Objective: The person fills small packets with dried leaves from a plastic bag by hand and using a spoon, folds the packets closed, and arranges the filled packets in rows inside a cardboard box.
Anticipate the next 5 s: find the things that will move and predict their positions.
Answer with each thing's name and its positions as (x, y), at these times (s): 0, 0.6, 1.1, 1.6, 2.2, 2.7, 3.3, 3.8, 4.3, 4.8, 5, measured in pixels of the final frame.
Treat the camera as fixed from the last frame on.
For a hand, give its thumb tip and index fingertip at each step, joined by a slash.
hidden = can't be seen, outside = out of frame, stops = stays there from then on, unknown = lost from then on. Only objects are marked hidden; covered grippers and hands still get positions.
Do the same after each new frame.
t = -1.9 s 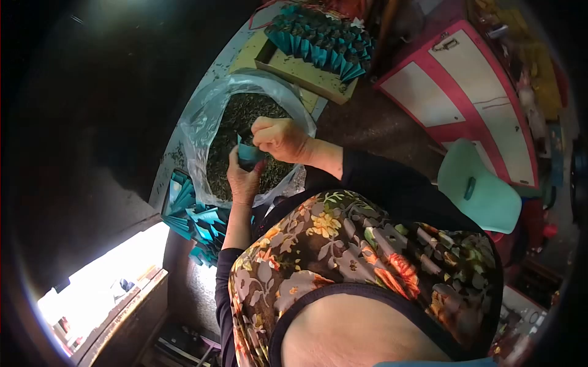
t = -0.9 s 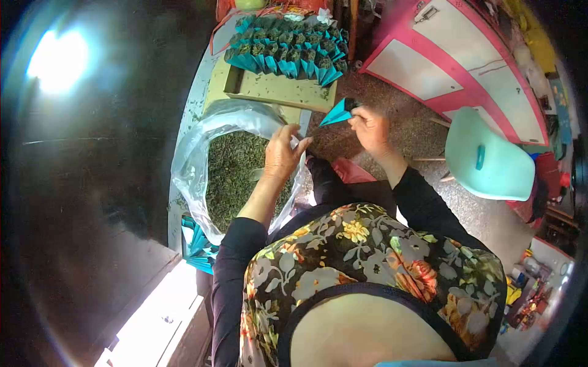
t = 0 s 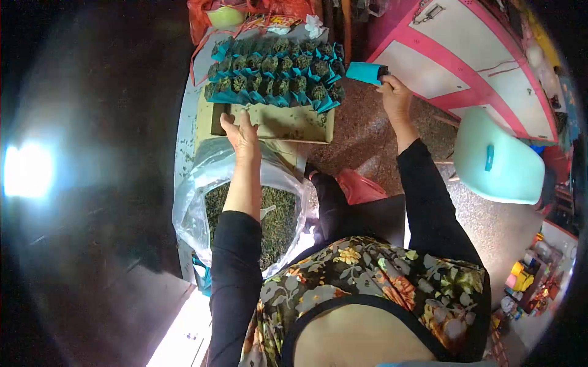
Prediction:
teal tea packet: (367, 73) (360, 74) (362, 72) (356, 71) (347, 70) (343, 70) stops
left hand: (244, 110)/(223, 112) (281, 114)/(251, 103) (310, 110)/(278, 101) (313, 109)/(277, 102) (313, 108)/(271, 102) (315, 108)/(276, 96) (313, 108)/(275, 102) (311, 109)/(278, 100) (306, 112)/(276, 101) (297, 116)/(265, 108) (293, 150)/(259, 134)
right hand: (385, 83)/(380, 79) (377, 78)/(373, 76) (381, 77)/(376, 76) (372, 75)/(367, 72) (363, 72)/(358, 69) (351, 70)/(347, 70) (346, 71)/(342, 73) (344, 76)/(340, 75) (350, 111)/(352, 90) (332, 109)/(343, 100) (335, 113)/(341, 103)

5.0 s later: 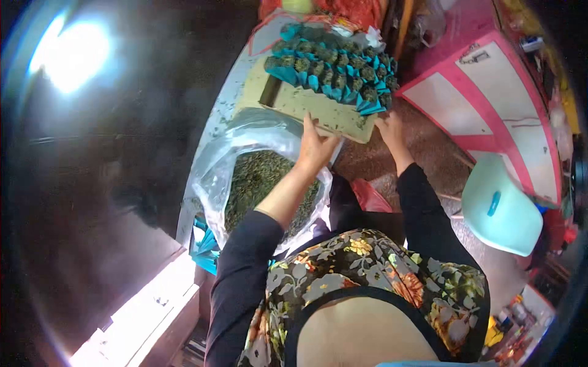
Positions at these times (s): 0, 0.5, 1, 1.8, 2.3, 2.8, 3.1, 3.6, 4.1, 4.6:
teal tea packet: hidden hidden hidden hidden (189, 281) (223, 255) (234, 261) (242, 260) (258, 256) (258, 252)
left hand: (339, 136)/(310, 114) (246, 281)/(238, 272) (232, 292)/(223, 291) (208, 269)/(207, 267) (193, 284)/(194, 284) (229, 252)/(232, 256) (240, 257)/(242, 262) (253, 254)/(223, 240) (275, 257)/(259, 241) (276, 262)/(260, 245)
right hand: (377, 118)/(384, 111) (275, 240)/(271, 237) (284, 245)/(280, 244) (321, 227)/(316, 223) (306, 229)/(302, 225) (252, 266)/(234, 269) (251, 258)/(242, 260) (249, 256)/(248, 256) (264, 265)/(266, 257) (267, 255)/(265, 249)

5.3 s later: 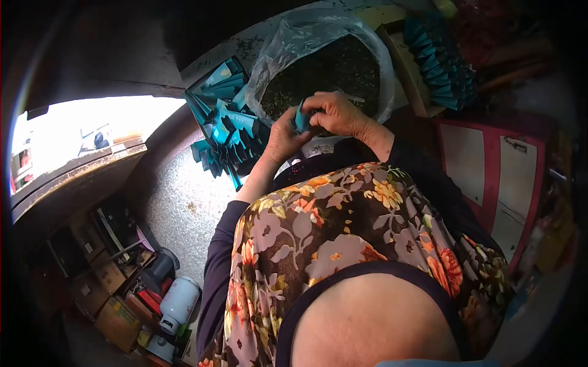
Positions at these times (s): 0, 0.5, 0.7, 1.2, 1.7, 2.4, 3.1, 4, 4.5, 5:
teal tea packet: (302, 117) (302, 111) (300, 110) (303, 109) (302, 103) (283, 104) (280, 105) (313, 90) (288, 92) (284, 96)
small clear spoon: (355, 98) (355, 98) (355, 98) (355, 98) (348, 96) (338, 93) (322, 92) (339, 93) (349, 94) (324, 88)
left hand: (314, 133)/(305, 110) (315, 126)/(304, 102) (316, 125)/(304, 100) (314, 123)/(304, 96) (310, 118)/(302, 92) (293, 123)/(280, 97) (285, 123)/(271, 97) (307, 106)/(301, 81) (289, 110)/(278, 84) (285, 114)/(272, 87)
right hand: (313, 121)/(306, 113) (312, 120)/(312, 115) (308, 116)/(307, 113) (308, 118)/(308, 113) (314, 111)/(306, 100) (350, 92)/(352, 92) (325, 89)/(326, 92) (333, 86)/(334, 85) (358, 95)/(358, 94) (332, 87)/(327, 86)

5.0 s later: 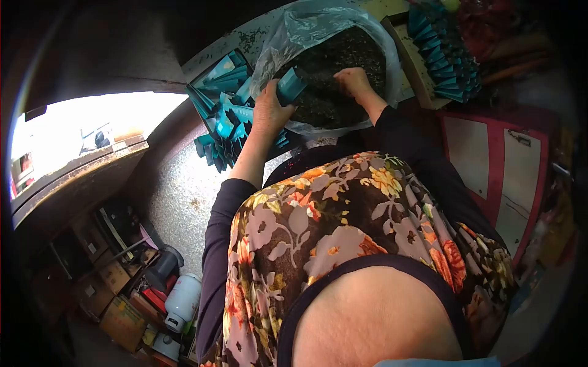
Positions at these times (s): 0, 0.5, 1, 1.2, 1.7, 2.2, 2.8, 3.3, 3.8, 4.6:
teal tea packet: (290, 87) (307, 78) (310, 82) (305, 83) (287, 91) (297, 85) (312, 75) (311, 74) (300, 81) (300, 84)
small clear spoon: (330, 80) (342, 58) (322, 65) (339, 54) (324, 86) (340, 60) (327, 61) (326, 57) (337, 55) (353, 65)
left hand: (292, 105)/(278, 79) (303, 97)/(292, 72) (313, 99)/(302, 71) (311, 100)/(299, 73) (298, 105)/(279, 80) (302, 101)/(287, 75) (316, 93)/(303, 66) (318, 92)/(306, 67) (310, 97)/(296, 72) (306, 98)/(293, 72)
right hand: (338, 78)/(332, 77) (356, 54)/(348, 56) (342, 69)/(334, 65) (359, 58)/(352, 52) (329, 80)/(327, 83) (356, 62)/(348, 59) (336, 58)/(335, 58) (342, 60)/(344, 61) (353, 52)/(349, 50) (367, 64)/(357, 64)

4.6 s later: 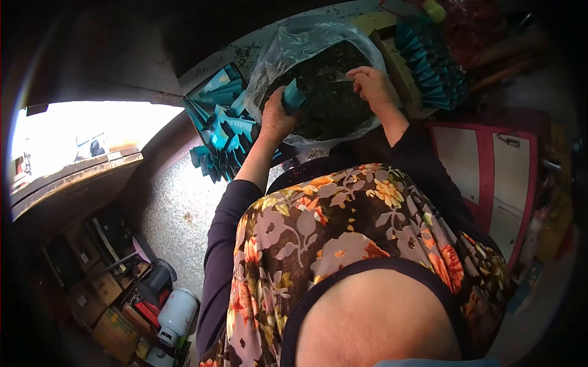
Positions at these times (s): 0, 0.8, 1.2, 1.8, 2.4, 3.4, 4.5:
teal tea packet: (292, 96) (300, 90) (299, 90) (313, 78) (311, 82) (417, 27) (393, 28)
small clear spoon: (343, 78) (335, 64) (339, 100) stops
left hand: (298, 110)/(286, 86) (307, 105)/(295, 81) (308, 105)/(296, 79) (317, 99)/(296, 73) (324, 93)/(312, 73) (354, 103)/(351, 74) (338, 124)/(337, 106)
right hand: (356, 76)/(346, 77) (353, 70)/(345, 63) (339, 85)/(337, 72) (331, 82)/(331, 79) (324, 87)/(327, 86) (432, 32)/(431, 30) (397, 26)/(397, 23)

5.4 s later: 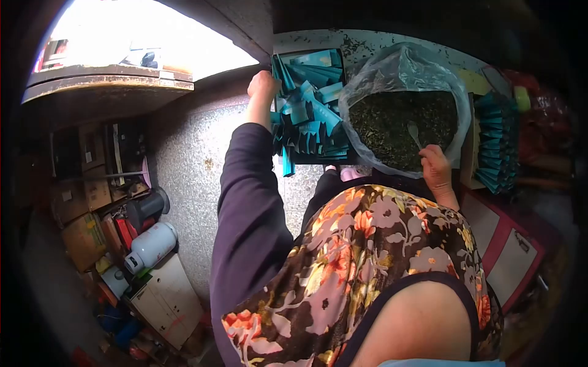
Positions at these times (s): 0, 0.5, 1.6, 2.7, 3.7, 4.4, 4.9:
teal tea packet: hidden hidden (361, 80) (361, 90) (390, 118) (393, 121) (376, 124)
left hand: (277, 82)/(271, 81) (276, 81)/(272, 80) (354, 90)/(355, 92) (372, 111)/(372, 104) (375, 122)/(386, 97) (386, 136)/(388, 111) (379, 140)/(374, 115)
right hand: (426, 158)/(423, 153) (429, 153)/(426, 149) (392, 126)/(384, 110) (390, 114)/(387, 102) (399, 124)/(391, 120) (414, 134)/(408, 117) (417, 141)/(418, 142)

